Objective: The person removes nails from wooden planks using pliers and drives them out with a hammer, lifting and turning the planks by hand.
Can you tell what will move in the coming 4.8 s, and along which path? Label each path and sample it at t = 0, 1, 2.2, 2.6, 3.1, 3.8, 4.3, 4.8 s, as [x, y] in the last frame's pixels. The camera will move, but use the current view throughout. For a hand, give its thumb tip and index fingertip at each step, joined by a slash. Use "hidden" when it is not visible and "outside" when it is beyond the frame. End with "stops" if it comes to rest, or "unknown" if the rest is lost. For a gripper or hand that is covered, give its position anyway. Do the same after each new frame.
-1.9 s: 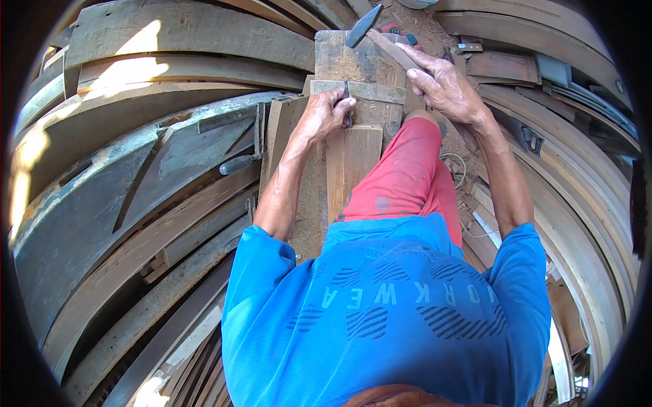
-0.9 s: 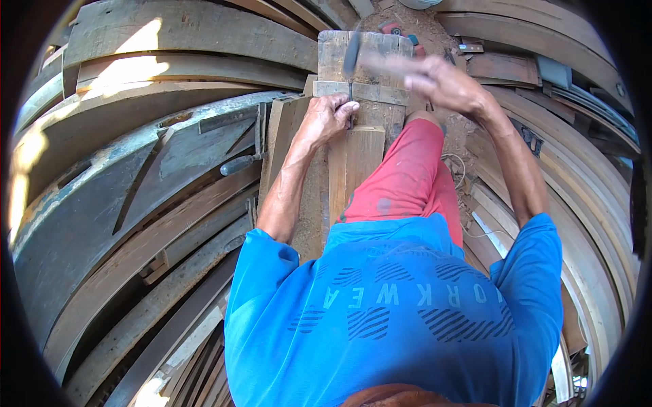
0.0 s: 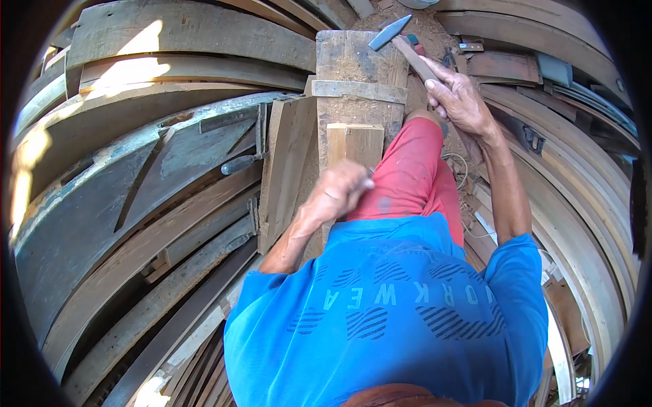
hammer with wooden handle: [421, 67] [433, 47] [401, 67] [422, 84] [435, 101] [430, 125] [426, 142] [423, 154]
large steel nail used as a punch: [367, 178] [353, 102] [357, 109] [355, 123] [353, 139] [341, 117] [332, 100] [340, 117]
left hand: [368, 188]/[363, 182] [357, 99]/[352, 110] [361, 115]/[354, 116] [351, 129]/[355, 116] [352, 144]/[358, 131] [350, 142]/[325, 118] [328, 103]/[331, 92] [349, 124]/[345, 124]
right hand: [427, 82]/[419, 60] [436, 65]/[427, 40] [414, 84]/[400, 60] [428, 103]/[422, 77] [438, 121]/[435, 92] [430, 146]/[431, 115] [430, 162]/[432, 129] [428, 179]/[431, 133]

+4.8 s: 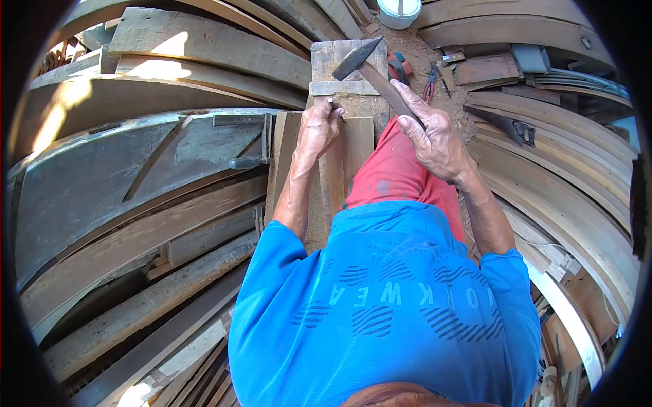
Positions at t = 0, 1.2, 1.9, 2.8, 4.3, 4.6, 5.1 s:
hammer with wooden handle: [393, 99] [390, 108] [405, 115] [404, 86] [377, 66] stops
large steel nail used as a punch: [332, 105] [331, 101] hidden [343, 95] [349, 100] stops
left hand: [340, 110]/[337, 111] [337, 99]/[330, 105] [330, 127]/[341, 120] [347, 93]/[345, 103] [352, 98]/[348, 108] stops
right hand: [403, 119]/[397, 82] [390, 121]/[388, 100] [406, 130]/[406, 107] [405, 100]/[403, 77] [386, 66]/[372, 49] [393, 67]/[378, 54] [392, 63]/[375, 49]

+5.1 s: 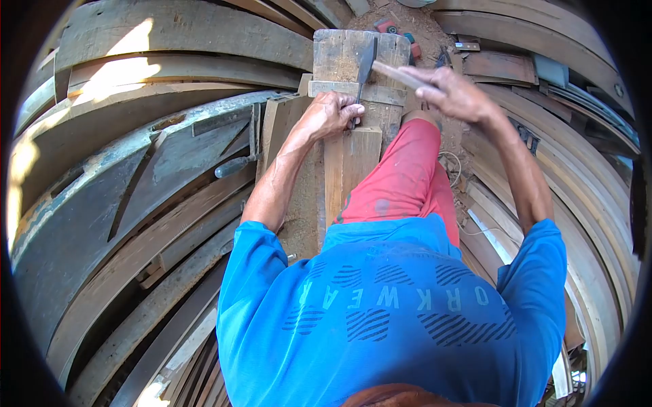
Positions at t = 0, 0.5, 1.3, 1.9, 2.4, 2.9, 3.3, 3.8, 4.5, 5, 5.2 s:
hammer with wooden handle: [405, 79] [405, 91] [445, 108] [459, 142] [442, 111] [404, 113] [404, 87] [397, 87] [404, 100] [416, 53] [444, 74]
long light wooden plank: [349, 168] [349, 168] [349, 168] [349, 168] [352, 175] [358, 199] [335, 275] [329, 263] [324, 266] [330, 280] [331, 285]
large steel nail used as a punch: [358, 105] [359, 111] [353, 155] [347, 116] [367, 117] stops
left hand: [363, 108]/[356, 117] [362, 114]/[352, 118] [352, 159]/[351, 157] [350, 127]/[343, 122] [340, 141]/[319, 135] [334, 145]/[319, 137] [331, 148]/[320, 143] [325, 145]/[313, 141] [324, 144]/[311, 141] [321, 148]/[310, 149] [337, 173]/[339, 167]
right hand: [421, 81]/[401, 55] [416, 99]/[396, 77] [451, 130]/[452, 105] [476, 163]/[468, 151] [475, 156]/[480, 131] [431, 167]/[427, 151] [423, 176]/[398, 141] [408, 178]/[372, 143] [403, 177]/[368, 146] [409, 165]/[413, 153] [441, 166]/[441, 156]

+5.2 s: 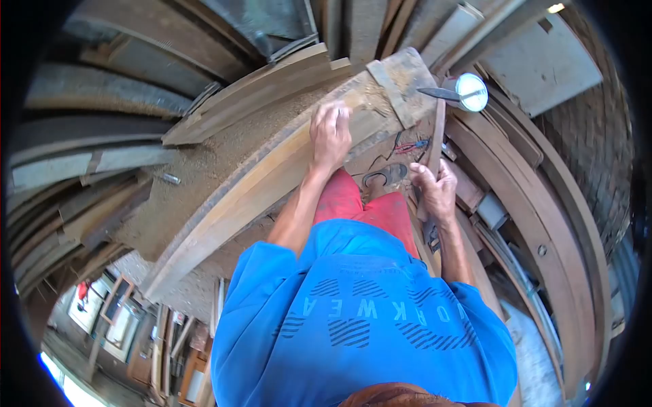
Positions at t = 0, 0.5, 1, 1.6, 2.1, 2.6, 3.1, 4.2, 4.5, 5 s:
hammer with wooden handle: [437, 140] [426, 184] [429, 187] [422, 165] stops
long light wooden plank: [255, 193] [316, 170] [331, 142] [302, 142] [307, 141] [337, 136] [325, 158] [278, 162] [268, 168] [284, 176]
black-handled pincer pliers: [424, 154] [424, 154] [424, 154] [424, 154] [427, 159] [430, 164] [424, 193] [382, 143] [387, 148] [405, 148]
left hand: [351, 113]/[352, 113] [412, 177]/[409, 157] [370, 133]/[371, 111] [366, 127]/[343, 103] [366, 127]/[341, 102] [373, 133]/[365, 106] [405, 184]/[406, 168] [326, 126]/[311, 85] [338, 133]/[316, 107] [345, 139]/[327, 119]
right hand: [419, 166]/[420, 164] [416, 196]/[412, 199] [425, 191]/[425, 193] [421, 165]/[427, 162] [416, 143]/[421, 144] [426, 158]/[426, 163] [425, 204]/[419, 204] [391, 182]/[377, 160] [398, 180]/[383, 164] [418, 172]/[403, 161]

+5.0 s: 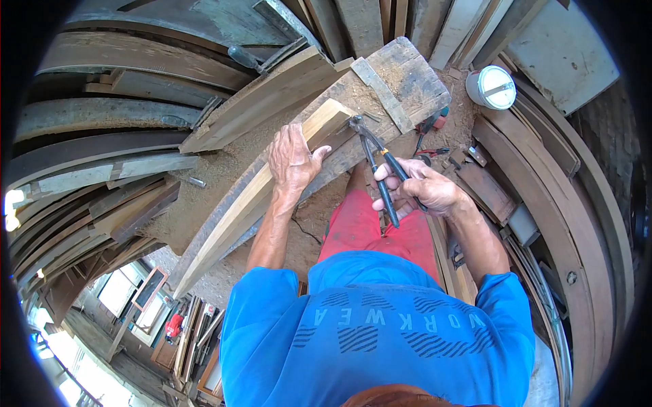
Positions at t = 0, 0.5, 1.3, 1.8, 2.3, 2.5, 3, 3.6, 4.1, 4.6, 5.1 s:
long light wooden plank: [253, 195] [251, 199] [252, 203] [254, 206] [246, 209] [244, 207] [238, 209] [240, 208] [239, 206] [238, 205] [239, 213]
right hand: [398, 192]/[381, 178] [404, 188]/[389, 175] [392, 188]/[397, 190] [398, 188]/[400, 190] [400, 185]/[387, 174] [402, 181]/[387, 165] [397, 175]/[387, 165] [379, 184]/[389, 193] [381, 181]/[392, 194] [386, 175]/[391, 191] [395, 180]/[395, 176]

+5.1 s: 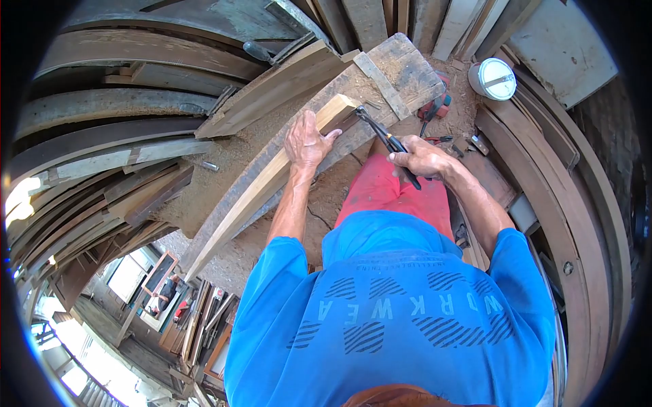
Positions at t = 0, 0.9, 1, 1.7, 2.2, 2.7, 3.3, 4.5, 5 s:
long light wooden plank: [255, 186] [253, 184] [254, 185] [247, 187] [246, 184] [246, 187] [253, 186] [253, 167] [253, 167]
black-handled pincer pliers: [387, 141] [380, 139] [380, 138] [364, 141] [373, 141] [364, 138] [390, 153] [410, 214] hidden
left hand: [338, 134]/[314, 122] [337, 130]/[309, 115] [337, 131]/[310, 116] [336, 129]/[309, 114] [338, 130]/[309, 115] [337, 130]/[308, 112] [337, 126]/[312, 97] [364, 200]/[368, 200] [336, 236]/[335, 232]
right hand: [390, 159]/[392, 157] [385, 153]/[382, 150] [385, 148]/[382, 152] [361, 160]/[362, 165] [372, 154]/[373, 161] [361, 150]/[366, 156] [390, 164]/[396, 159] [419, 226]/[412, 208] [441, 196]/[445, 188]

